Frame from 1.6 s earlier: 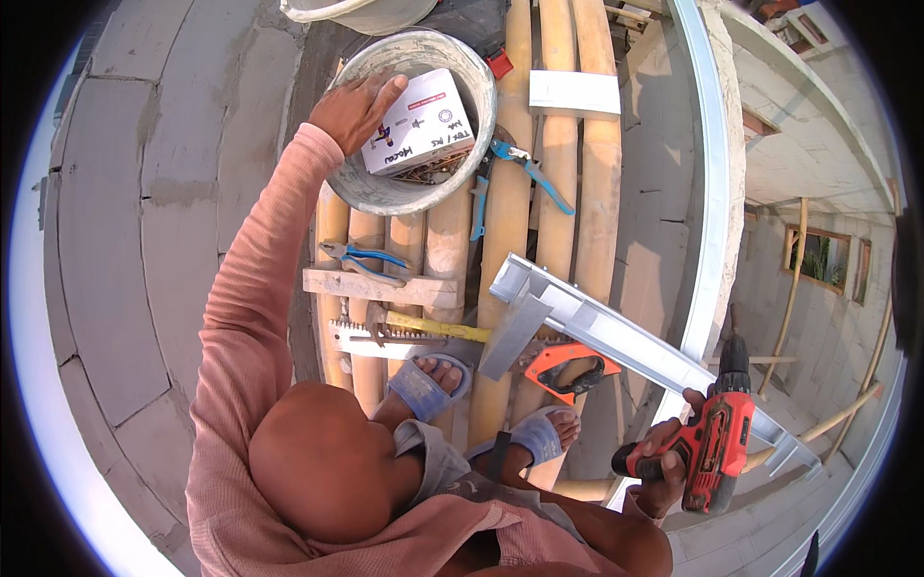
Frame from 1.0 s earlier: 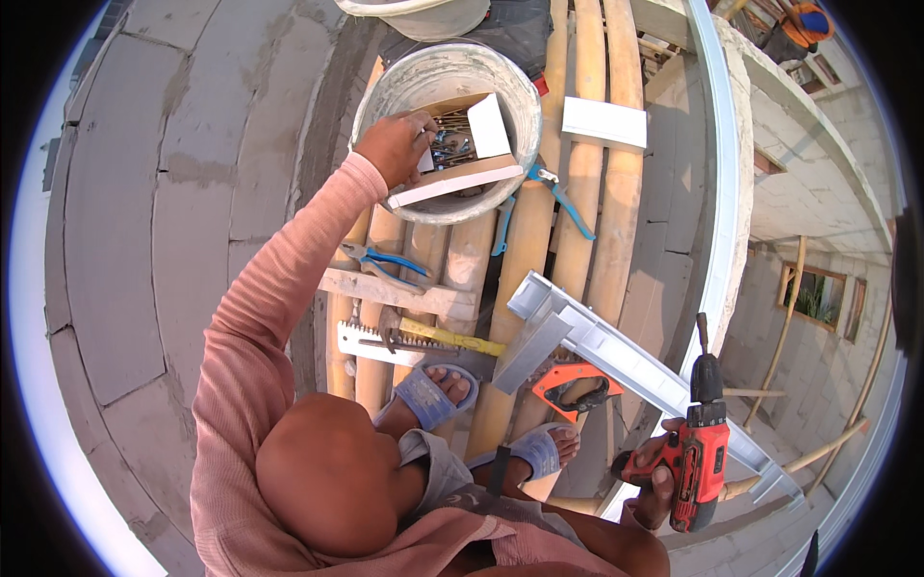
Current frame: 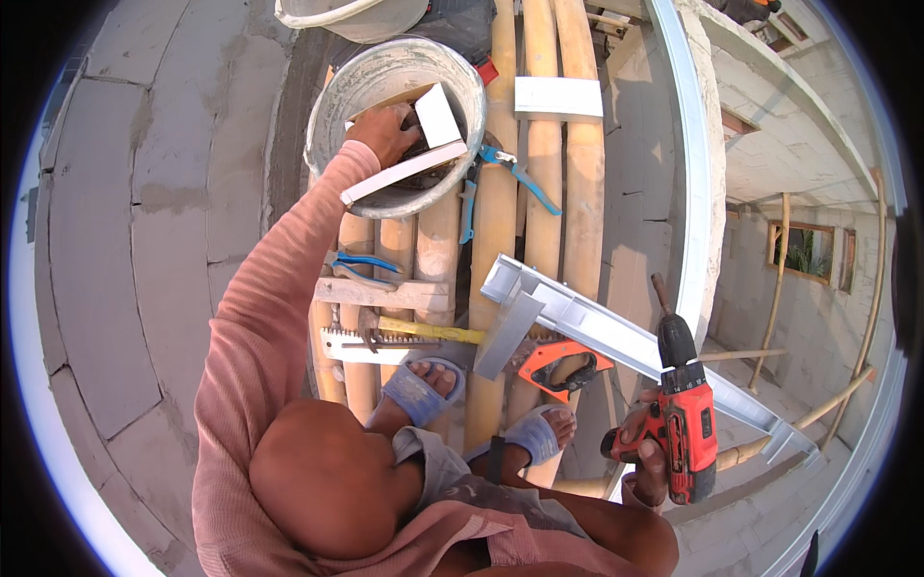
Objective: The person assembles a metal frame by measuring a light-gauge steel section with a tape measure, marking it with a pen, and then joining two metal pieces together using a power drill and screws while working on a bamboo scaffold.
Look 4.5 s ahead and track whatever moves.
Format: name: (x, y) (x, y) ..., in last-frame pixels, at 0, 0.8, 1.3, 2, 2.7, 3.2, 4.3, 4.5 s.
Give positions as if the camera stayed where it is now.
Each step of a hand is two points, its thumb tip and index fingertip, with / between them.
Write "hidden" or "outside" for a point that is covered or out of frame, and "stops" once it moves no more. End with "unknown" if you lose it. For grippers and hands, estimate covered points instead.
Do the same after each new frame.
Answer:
red and black cordless drill: (686, 415) (641, 423) (607, 448) (643, 428) (665, 421) (666, 421) (661, 423) (651, 414)
short metal channel piece: (507, 335) (507, 335) (507, 335) (507, 335) (515, 321) (526, 324) (525, 314) (528, 315)
small self-drilling screw: hidden (547, 301) (563, 295) (581, 289) (590, 316) (578, 318) (570, 324) (564, 320)
left hand: (415, 130)/(406, 124) (536, 298)/(550, 292) (515, 328)/(525, 322) (463, 287)/(471, 283) (525, 341)/(497, 316) (535, 337)/(505, 319) stops
right hand: (647, 441)/(653, 394) (590, 464)/(599, 412) (565, 463)/(585, 427) (587, 448)/(596, 406) (638, 449)/(643, 420) (631, 454)/(642, 412) (626, 453)/(636, 418) (623, 432)/(629, 403)

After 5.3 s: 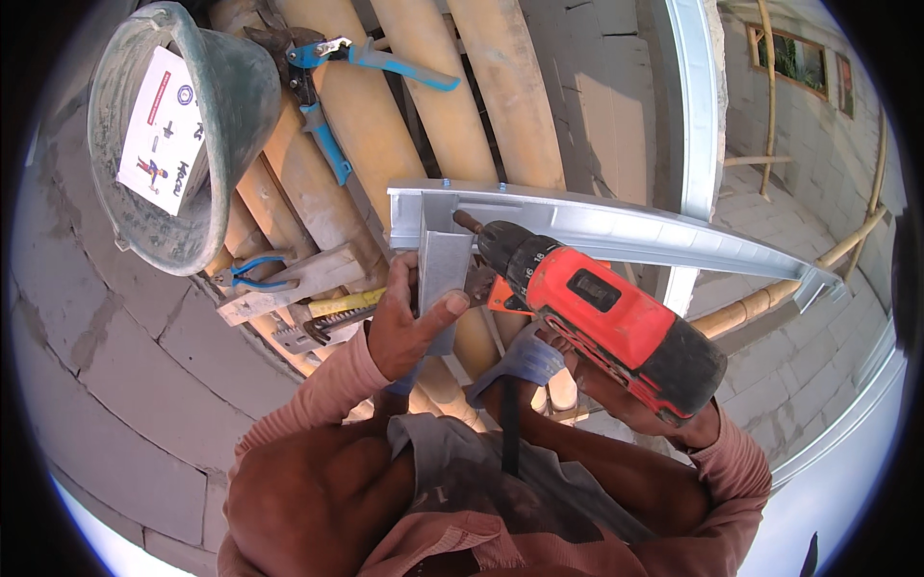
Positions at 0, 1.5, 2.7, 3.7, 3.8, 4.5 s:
red and black cordless drill: (599, 313) (550, 342) (583, 340) (613, 322) (613, 322) (616, 351)
short metal channel piece: (443, 270) (441, 277) (429, 271) (408, 280) (406, 282) (418, 341)
small self-drilling screw: (452, 212) (443, 211) (489, 219) (492, 221) (490, 222) (441, 270)
left hand: (463, 301)/(437, 261) (453, 305)/(439, 258) (423, 295)/(435, 264) (403, 320)/(387, 283) (401, 319)/(382, 282) (446, 295)/(433, 229)
right hand: (565, 383)/(560, 328) (551, 392)/(551, 288) (579, 364)/(584, 300) (580, 362)/(573, 320) (580, 362)/(572, 317) (572, 393)/(581, 381)

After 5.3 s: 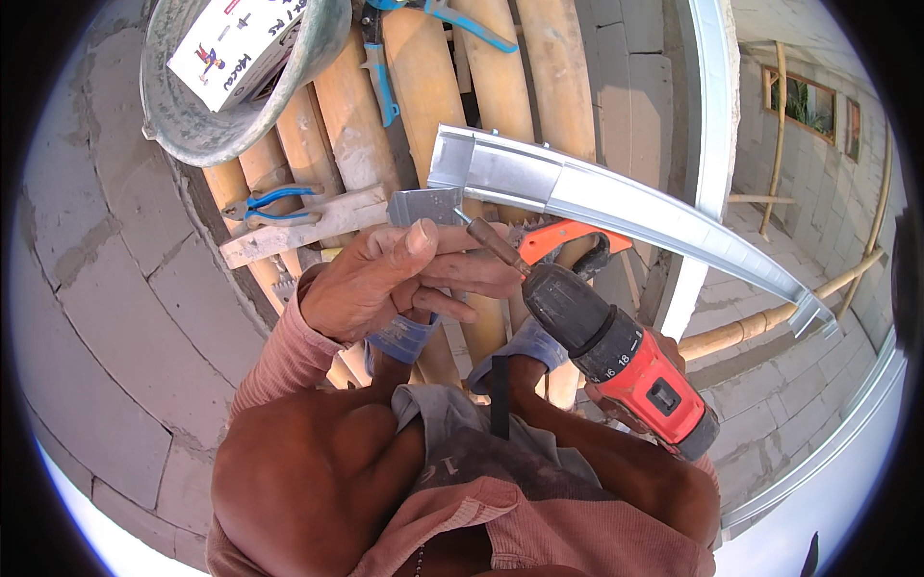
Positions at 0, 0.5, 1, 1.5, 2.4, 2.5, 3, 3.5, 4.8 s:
red and black cordless drill: (630, 368) (659, 337) (660, 334) (653, 326) (681, 322) (690, 322) (687, 293) (693, 304) (638, 259)
short metal channel piece: (424, 208) (427, 236) (429, 251) (453, 246) (496, 214) (492, 217) (495, 217) (500, 221) (478, 226)
small self-drilling screw: (462, 216) (518, 187) (525, 191) (512, 186) (552, 185) (563, 188) (530, 168) (543, 181) (495, 144)
left hand: (423, 207)/(485, 246) (411, 282)/(388, 241) (442, 295)/(405, 249) (436, 273)/(457, 218) (496, 276)/(451, 218) (496, 277)/(450, 217) (496, 280)/(451, 211) (499, 286)/(459, 215) (482, 283)/(458, 217)
right hand: (584, 361)/(590, 341) (601, 379)/(611, 353) (603, 373)/(609, 320) (597, 367)/(603, 331) (637, 366)/(645, 321) (649, 365)/(657, 318) (645, 342)/(643, 284) (647, 355)/(649, 305) (606, 331)/(601, 236)

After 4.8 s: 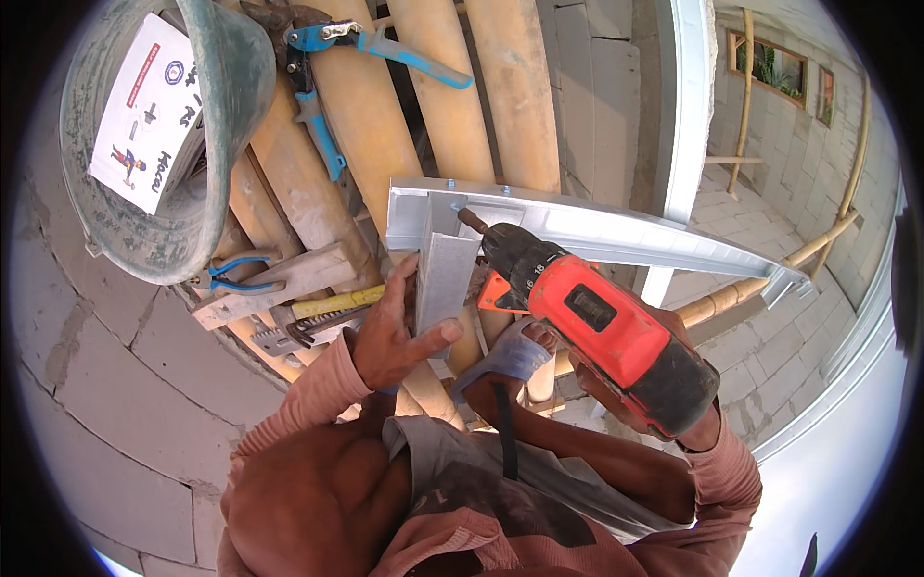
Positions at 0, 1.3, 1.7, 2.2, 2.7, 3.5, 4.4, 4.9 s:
red and black cordless drill: (603, 325) (542, 384) (544, 381) (599, 372) (609, 364) (597, 364) (590, 367) (572, 355)
short metal channel piece: (445, 271) (441, 274) (438, 270) (400, 286) (366, 293) (412, 313) (427, 277) (425, 264)
small self-drilling screw: (455, 208) (457, 212) (456, 215) (468, 246) (470, 232) (455, 240) (455, 249) (466, 219)
left hand: (455, 334)/(423, 257) (448, 332)/(430, 258) (450, 330)/(428, 251) (421, 351)/(421, 284) (356, 280)/(351, 193) (422, 374)/(393, 285) (428, 358)/(405, 272) (440, 341)/(425, 267)
right hand: (572, 389)/(568, 306) (572, 380)/(564, 310) (576, 370)/(559, 306) (576, 390)/(579, 334) (566, 393)/(572, 365) (554, 400)/(559, 370) (555, 403)/(560, 370) (546, 386)/(558, 326)

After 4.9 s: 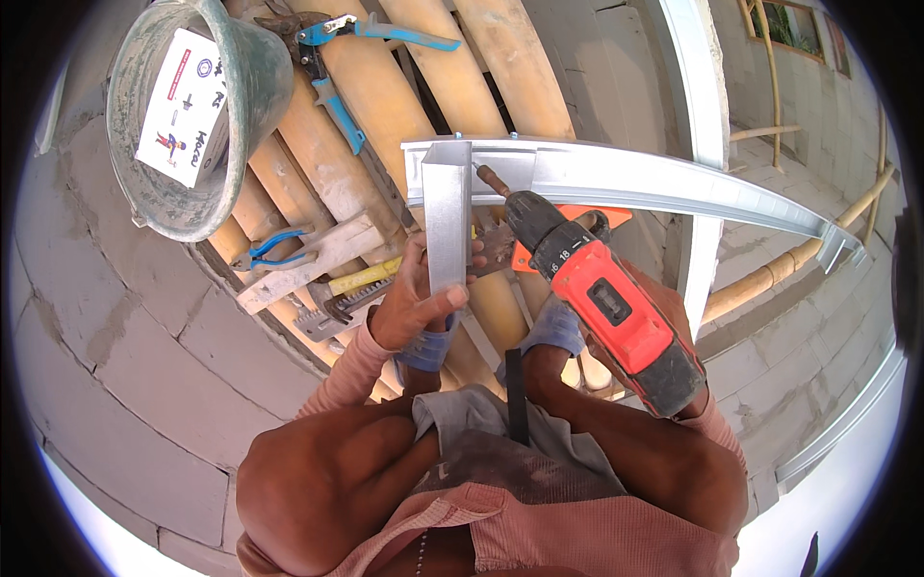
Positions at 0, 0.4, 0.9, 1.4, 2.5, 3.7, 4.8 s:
red and black cordless drill: (606, 300) (574, 309) (564, 310) (553, 310) (592, 285) (597, 284) (557, 307)
short metal channel piece: (448, 222) (441, 231) (447, 233) (445, 228) (478, 217) (478, 220) (449, 231)
left hand: (463, 294)/(452, 232) (464, 300)/(444, 238) (466, 302)/(446, 233) (464, 301)/(444, 228) (484, 295)/(454, 214) (478, 293)/(454, 218) (467, 296)/(445, 224)
right hand: (581, 338)/(587, 268) (572, 329)/(572, 249) (566, 325)/(566, 239) (564, 320)/(561, 236) (580, 322)/(580, 228) (583, 314)/(578, 229) (575, 314)/(563, 219)

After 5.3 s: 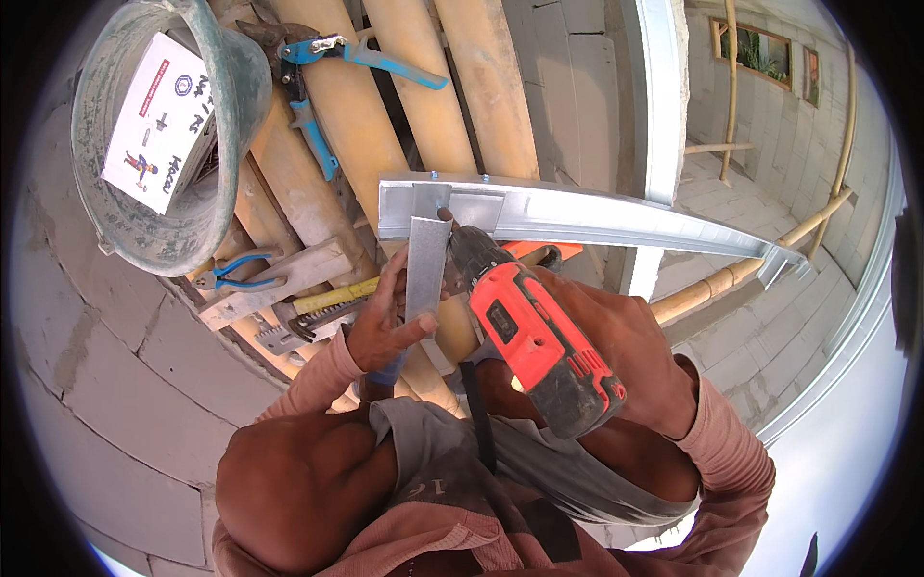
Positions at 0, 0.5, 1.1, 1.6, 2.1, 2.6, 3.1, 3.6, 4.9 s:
red and black cordless drill: (531, 332) (517, 337) (521, 336) (519, 333) (518, 329) (516, 327) (506, 330) (503, 340) (504, 324)
left hand: (435, 322)/(409, 246) (435, 324)/(418, 245) (435, 328)/(419, 252) (435, 328)/(418, 251) (435, 329)/(418, 250) (433, 328)/(418, 248) (433, 328)/(421, 253) (424, 328)/(416, 256) (436, 325)/(424, 261)
right hand: (534, 365)/(529, 279) (526, 374)/(528, 278) (519, 380)/(531, 272) (522, 374)/(528, 275) (519, 378)/(529, 267) (518, 377)/(526, 267) (515, 368)/(519, 270) (523, 363)/(517, 269) (524, 351)/(518, 267)

